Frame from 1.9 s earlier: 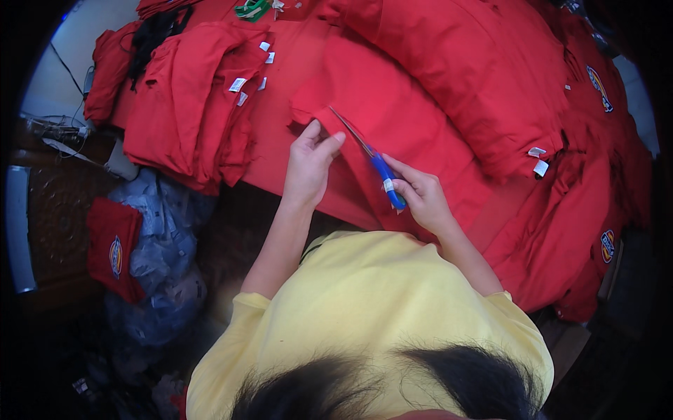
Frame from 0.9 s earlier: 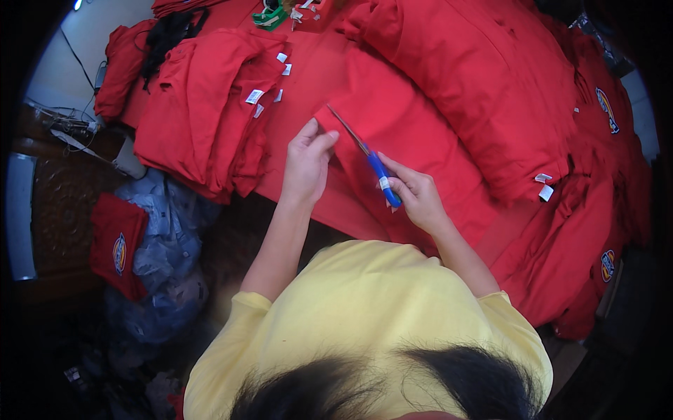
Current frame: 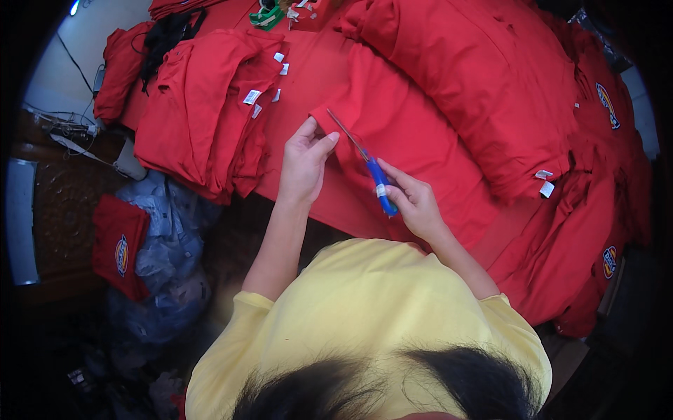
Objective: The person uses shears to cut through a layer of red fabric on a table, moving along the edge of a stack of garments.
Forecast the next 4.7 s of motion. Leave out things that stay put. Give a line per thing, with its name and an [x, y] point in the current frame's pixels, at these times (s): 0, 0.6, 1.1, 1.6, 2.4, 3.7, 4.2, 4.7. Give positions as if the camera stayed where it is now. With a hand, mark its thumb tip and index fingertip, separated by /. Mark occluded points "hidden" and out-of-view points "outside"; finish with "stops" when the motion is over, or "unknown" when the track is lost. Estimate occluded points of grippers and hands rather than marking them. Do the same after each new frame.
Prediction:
blue-handled scissors: [371, 164] [371, 147] [359, 129] [524, 217] [506, 241] stops
stack of red T-shirts: [478, 82] [478, 82] [478, 82] [478, 82] [478, 82] [487, 72] [487, 91] [452, 106]
red T-shirt: [408, 142] [405, 135] [411, 141] [405, 166] [396, 167] [476, 87] [490, 79] hidden
left hand: [336, 134]/[334, 109] [316, 125]/[308, 101] [310, 123]/[315, 112] [328, 118]/[328, 110] [286, 119]/[276, 101] [450, 18]/[483, 2] [374, 33]/[403, 16] [356, 211]/[362, 214]
right hand: [385, 188]/[381, 161] [381, 175]/[379, 141] [362, 161]/[364, 128] [513, 233]/[523, 217] [415, 298]/[420, 297] [533, 122]/[561, 111] [526, 188]/[539, 147] [431, 246]/[428, 220]

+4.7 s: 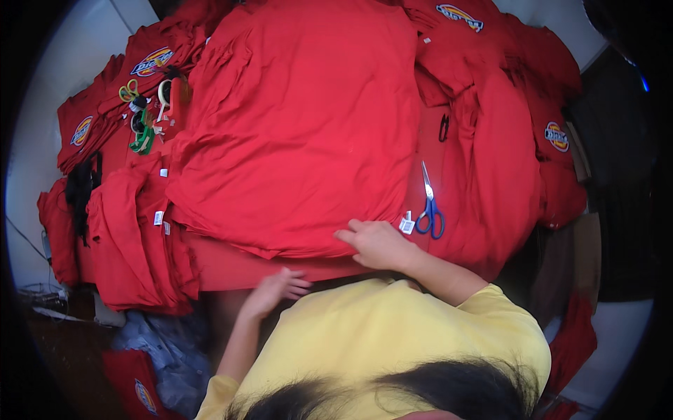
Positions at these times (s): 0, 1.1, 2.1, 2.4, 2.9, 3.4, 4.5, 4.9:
blue-handled scissors: [430, 204] [430, 204] [430, 204] [430, 204] [432, 205] [373, 210] [366, 243] [367, 242]
stack of red T-shirts: [300, 131] [356, 179] [316, 147] [312, 162] stops
red T-shirt: hidden hidden [311, 135] [310, 163] [306, 160] [304, 151] [317, 159] [315, 154]
left hand: [279, 263]/[291, 262] [142, 328]/[147, 275] [213, 175]/[187, 171] [203, 176]/[177, 173] [303, 228]/[293, 239] [294, 215]/[287, 203] [329, 238]/[322, 225] [329, 237]/[318, 221]
right hand: [359, 253]/[342, 234] [349, 7]/[344, 6] [334, 229]/[328, 188] [354, 242]/[347, 214] [441, 219]/[445, 199] [387, 225]/[377, 206] [386, 259]/[374, 228] [386, 253]/[372, 229]

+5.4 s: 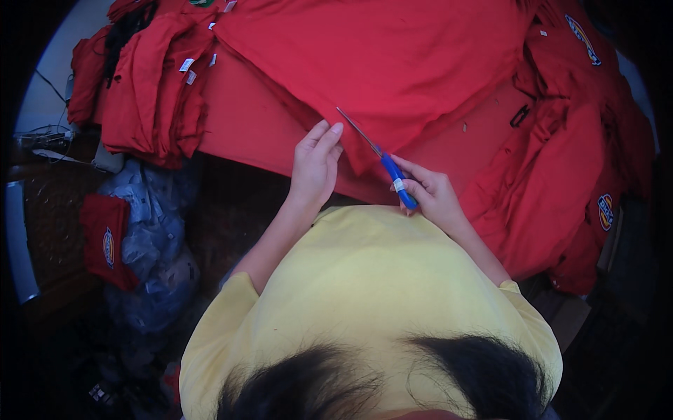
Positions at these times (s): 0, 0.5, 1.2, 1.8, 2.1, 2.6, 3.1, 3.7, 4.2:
blue-handled scissors: [385, 159] [372, 140] [349, 117] [344, 72] [345, 84] [275, 30] [237, 23] [235, 20] [318, 77]
red T-shirt: [379, 52] [373, 45] [376, 37] [375, 27] [379, 20] [373, 4] outside outside [367, 31]
left hand: [344, 130]/[341, 108] [334, 118]/[330, 92] [320, 105]/[316, 80] [310, 86]/[313, 81] [242, 42]/[252, 36] [223, 20]/[228, 13] [223, 24]/[222, 12] [227, 24]/[223, 10] [193, 25]/[192, 31]
right hand: [400, 187]/[396, 158] [391, 168]/[386, 138] [371, 143]/[366, 115] [352, 108]/[362, 72] [361, 116]/[367, 87] [305, 60]/[309, 32] [272, 50]/[266, 21] [270, 43]/[264, 22] [354, 120]/[349, 73]

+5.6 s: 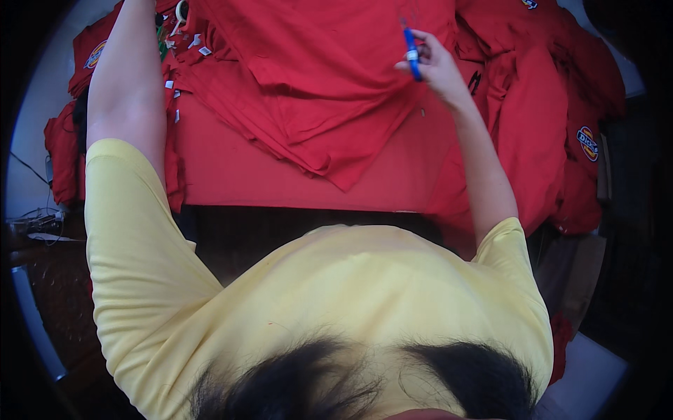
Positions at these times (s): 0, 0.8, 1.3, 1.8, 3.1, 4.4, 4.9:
blue-handled scissors: [409, 40] [442, 59] [384, 153] [334, 192] [344, 158] [360, 153] [400, 135]
red T-shirt: [342, 37] [392, 48] [392, 48] [392, 48] [392, 48] hidden hidden
red T-shirt: [331, 131] [331, 131] [323, 116] [304, 78] [293, 90] [381, 32] [381, 32]
left hand: outside [226, 69]/[213, 82] [278, 131]/[280, 139] [329, 156]/[337, 161] [188, 78]/[182, 75] [279, 125]/[269, 136] [346, 186]/[351, 179]
right hand: [396, 68]/[400, 36] [429, 74]/[439, 55] [388, 178]/[385, 154] [358, 184]/[337, 163] [364, 173]/[349, 154] [366, 176]/[365, 156] [395, 162]/[397, 138]

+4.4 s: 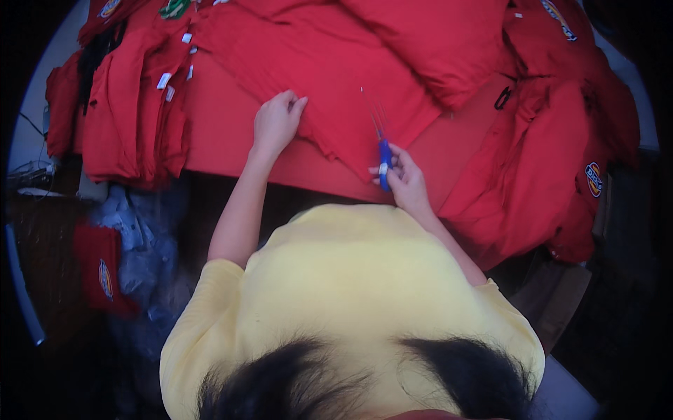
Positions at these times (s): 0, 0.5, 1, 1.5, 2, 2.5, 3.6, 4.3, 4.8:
blue-handled scissors: [383, 145] [428, 135] [345, 176] [555, 75] [410, 125] [392, 136] [374, 173] [371, 172] [368, 160]
red T-shirt: [342, 79] [344, 70] [317, 54] [436, 20] [449, 37] stops
red T-shirt: hidden hidden hidden [325, 62] [324, 66] [328, 76] [345, 67] [341, 63] [343, 57]
left hand: [304, 100]/[291, 109] [362, 176]/[368, 169] [332, 172]/[348, 164] [321, 148]/[323, 148] [355, 162]/[345, 157] [350, 142]/[347, 147] [333, 133]/[338, 116] [340, 137]/[339, 113] [336, 129]/[330, 99]
right hand: [385, 169]/[386, 149] [418, 161]/[423, 138] [374, 173]/[347, 153] [545, 62]/[552, 61] [407, 146]/[414, 122] [387, 165]/[394, 136] [382, 205]/[390, 167] [379, 204]/[380, 171] [378, 190]/[377, 163]

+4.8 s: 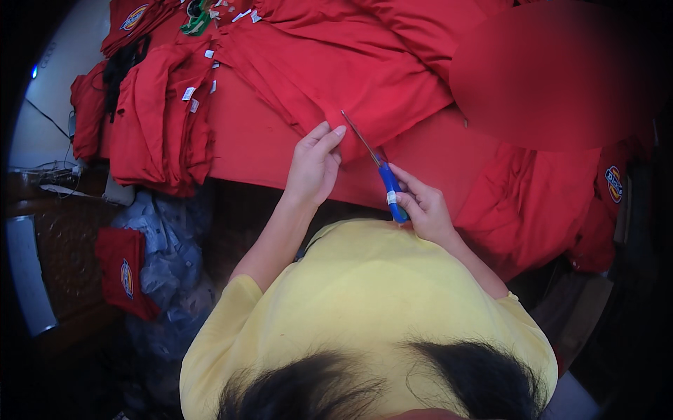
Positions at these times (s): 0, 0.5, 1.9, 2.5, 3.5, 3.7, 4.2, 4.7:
blue-handled scissors: [383, 168] [379, 157] [354, 120] [347, 116] [344, 154] [342, 163] outside [493, 102]
red T-shirt: [352, 68] [351, 67] [344, 57] [336, 52] [331, 59] [327, 59] [413, 9] [435, 32]
left hand: [349, 138]/[343, 109] [344, 133]/[338, 103] [315, 94]/[314, 72] [303, 85]/[305, 68] [325, 113]/[328, 102] [318, 125]/[318, 120] [282, 145]/[277, 149] [345, 122]/[331, 125]
right hand: [392, 197]/[392, 171] [390, 185]/[387, 159] [365, 144]/[364, 120] [360, 141]/[358, 116] [367, 177]/[354, 138] [369, 175]/[346, 147] outside [477, 114]/[486, 99]

